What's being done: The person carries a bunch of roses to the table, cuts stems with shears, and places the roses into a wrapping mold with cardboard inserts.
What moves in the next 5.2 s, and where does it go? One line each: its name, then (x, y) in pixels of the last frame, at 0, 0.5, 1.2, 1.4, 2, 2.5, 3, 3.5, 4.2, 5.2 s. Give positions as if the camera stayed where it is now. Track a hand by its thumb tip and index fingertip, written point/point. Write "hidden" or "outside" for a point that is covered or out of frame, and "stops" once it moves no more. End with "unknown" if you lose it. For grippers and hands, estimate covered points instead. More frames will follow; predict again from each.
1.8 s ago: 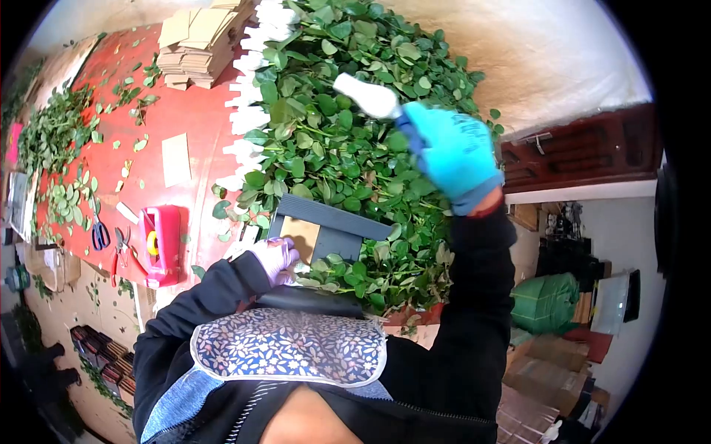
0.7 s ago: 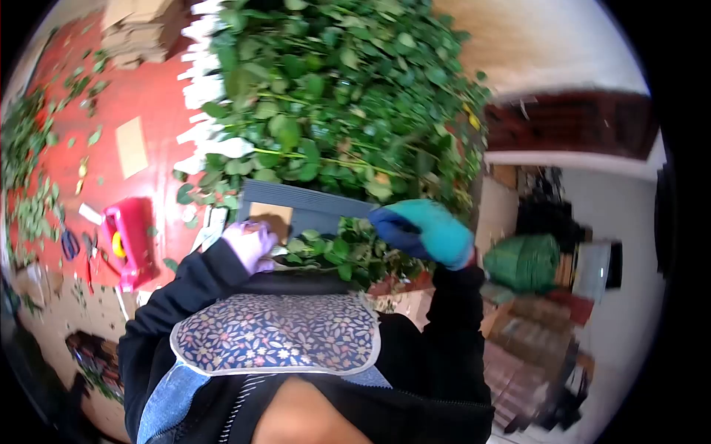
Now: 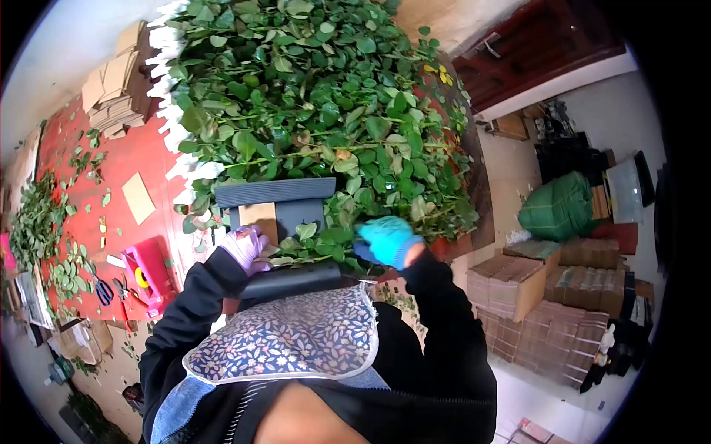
leafy rose with white net sleeve: hidden (295, 135) (288, 79) (288, 110) (262, 124) (256, 117) hidden hidden hidden hidden
left hand: (266, 267)/(261, 247) (268, 267)/(262, 246) (265, 267)/(263, 245) (265, 266)/(262, 245) (262, 267)/(260, 249) (191, 195)/(196, 187) (228, 159)/(226, 131) (232, 171)/(234, 158) (237, 178)/(236, 165) (234, 178)/(231, 170)
right hand: (358, 239)/(362, 230) (323, 155)/(312, 131) (321, 86)/(318, 77) (322, 115)/(317, 109) (281, 139)/(273, 125) (266, 114)/(264, 95) (277, 166)/(277, 139) (268, 105)/(276, 94) (281, 121)/(285, 109) (287, 121)/(282, 112)

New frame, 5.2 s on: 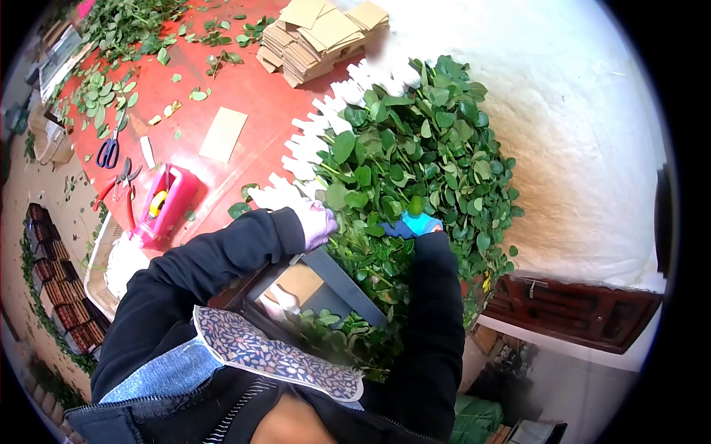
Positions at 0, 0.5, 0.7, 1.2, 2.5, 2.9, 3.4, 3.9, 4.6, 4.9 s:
bunch of leafy sleeved roses: (391, 194) (442, 159) (464, 157) (440, 172) hidden hidden hidden hidden hidden hidden
long-stemmed peach rose: hidden hidden hidden (380, 244) (342, 327) (340, 333) stops
long-stemmed peach rose: hidden hidden hidden hidden hidden hidden hidden (392, 187) (468, 182) (514, 222)
white net bud sleeve: hidden hidden hidden hidden hidden hidden hidden hidden (462, 75) (409, 139)
white net bud sleeve: hidden hidden hidden hidden (279, 291) (293, 295) hidden hidden hidden hidden
left hand: (323, 239)/(327, 230) (334, 223)/(346, 214) (338, 215)/(350, 205) (320, 199)/(338, 190) (283, 219)/(282, 213) (290, 309)/(302, 307) (282, 307)/(298, 299) (294, 301)/(294, 295) (305, 289)/(295, 309) (290, 300)/(304, 295)
right hand: (382, 227)/(382, 212) (468, 199)/(463, 189) (467, 223)/(484, 195) (376, 272)/(384, 257) (381, 351)/(377, 337) (358, 355)/(356, 337) (352, 351)/(348, 341) (389, 195)/(390, 185) (465, 221)/(468, 206) (493, 260)/(508, 247)

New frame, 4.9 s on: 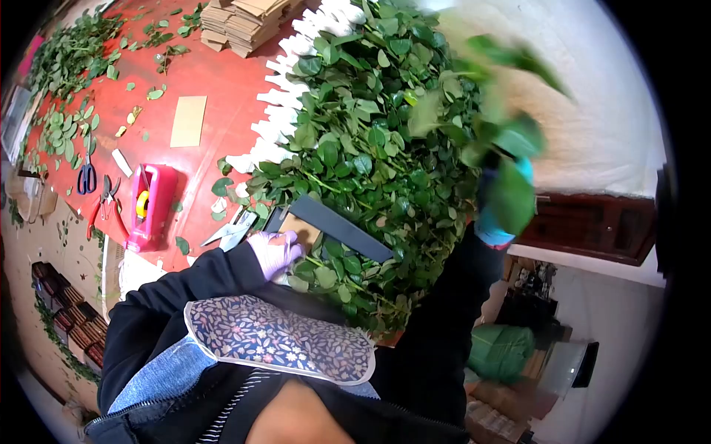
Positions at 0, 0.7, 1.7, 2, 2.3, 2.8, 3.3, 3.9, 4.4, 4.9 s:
long-stemmed peach rose: (494, 122) (348, 263) (337, 255) stops
long-stemmed pink and cream rose: hidden hidden (387, 130) (447, 165) (360, 258) (352, 263) (349, 259) stops
white net bud sleeve: hidden hidden (331, 70) (379, 69) (292, 228) (296, 224) (297, 221) (278, 211) (257, 212) hidden
white net bud sleeve: (361, 65) (288, 229) hidden hidden hidden hidden (288, 229) (288, 229) (286, 224) hidden
left hand: (288, 259)/(300, 251) (282, 258)/(299, 246) (286, 263)/(304, 248) (284, 260)/(305, 248) (280, 258)/(302, 246) (278, 261)/(296, 246) (276, 234)/(282, 223) (268, 201)/(265, 205) (269, 211)/(267, 213) (279, 234)/(277, 234)
right hand: (483, 165)/(495, 149) (365, 274)/(361, 264) (389, 138)/(394, 126) (451, 182)/(464, 162) (367, 274)/(365, 259) (361, 283)/(374, 262) (319, 232)/(323, 229) (317, 231)/(320, 228) (317, 232)/(320, 229) (309, 253)/(311, 246)

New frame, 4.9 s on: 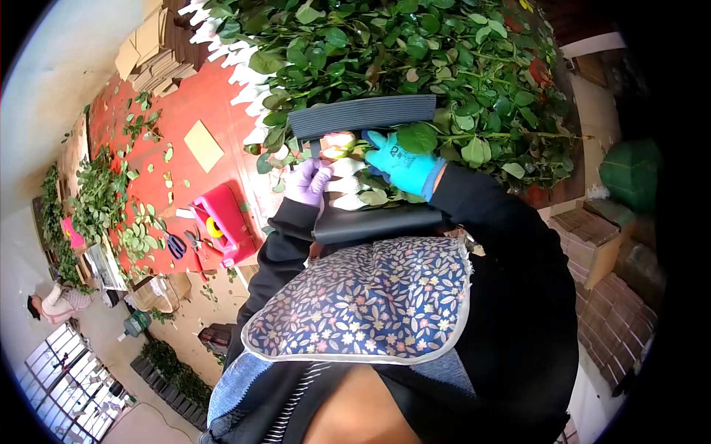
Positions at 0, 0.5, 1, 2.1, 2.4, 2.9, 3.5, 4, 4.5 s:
white net bud sleeve: (348, 202) (348, 202) (348, 202) (341, 204) (317, 205) hidden hidden hidden hidden
left hand: (329, 168)/(330, 169) (262, 292)/(256, 282) (337, 192)/(321, 186) (333, 206)/(326, 201) (298, 209)/(293, 207) (282, 291)/(278, 273) (323, 196)/(326, 177) (321, 187)/(327, 157) (322, 188)/(327, 157)
right hand: (370, 165)/(370, 157) (371, 156)/(363, 144) (362, 191)/(363, 182) (363, 203)/(374, 196) (364, 202)/(368, 196) (371, 199)/(374, 198) (367, 201)/(372, 195) (366, 201)/(374, 194) (374, 201)/(367, 196)

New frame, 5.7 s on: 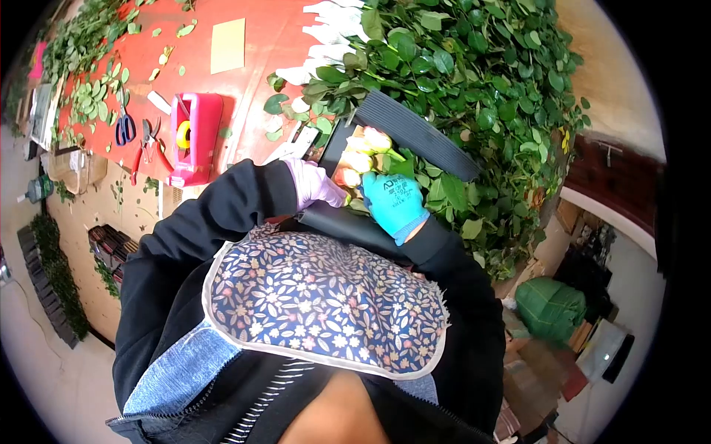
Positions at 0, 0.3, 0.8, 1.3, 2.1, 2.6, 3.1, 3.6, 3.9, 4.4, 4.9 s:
long-stemmed peach rose: (417, 173) (417, 173) (417, 173) (417, 173) (417, 173) (417, 173) (417, 173) (415, 187) (410, 176) (410, 185) (466, 192)
long-stemmed pink and cream rose: (430, 174) (430, 174) (430, 174) (430, 174) (430, 174) (439, 185) (440, 208) (430, 231) stops
left hand: (309, 204)/(337, 204) (321, 200)/(334, 203) (312, 182)/(331, 178) (323, 177)/(341, 175) (329, 193)/(350, 201) (351, 194)/(368, 178) (348, 189)/(368, 170) (344, 185)/(370, 171) (340, 183)/(365, 168) (346, 188)/(367, 172) (344, 186)/(362, 168)
right hand: (366, 189)/(374, 186) (364, 193)/(374, 189) (371, 194)/(370, 179) (365, 192)/(370, 190) (377, 180)/(379, 172) (396, 167)/(410, 164) (404, 188)/(410, 182) (394, 168)/(394, 153) (391, 160)/(391, 144) (391, 170)/(391, 159) (439, 175)/(446, 150)

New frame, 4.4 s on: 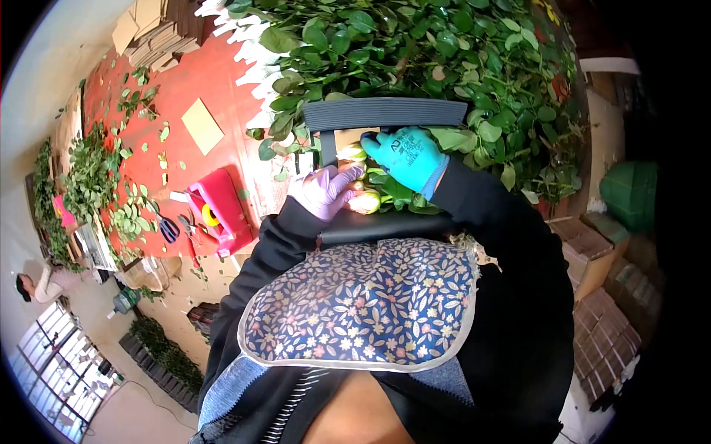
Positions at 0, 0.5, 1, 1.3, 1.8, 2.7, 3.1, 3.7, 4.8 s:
long-stemmed peach rose: (411, 155) (448, 138) (442, 83) (452, 80) (541, 96) (454, 89) (454, 89) (454, 89) (461, 88)
long-stemmed pink and cream rose: (422, 203) (422, 203) (439, 126) (453, 129) (580, 98) (431, 174) (434, 151) (417, 153) (409, 162)
left hand: (350, 192)/(358, 169) (348, 191)/(353, 168) (351, 190)/(355, 165) (349, 193)/(357, 166) (348, 191)/(357, 165) (351, 192)/(350, 172) (345, 188)/(351, 168) (350, 190)/(355, 171) (350, 189)/(357, 152)
right hand: (383, 153)/(376, 143) (407, 140)/(394, 113) (434, 67)/(426, 41) (456, 147)/(461, 101) (579, 109)/(585, 79) (393, 171)/(387, 147) (390, 157)/(376, 137) (380, 154)/(364, 137) (408, 89)/(406, 85)

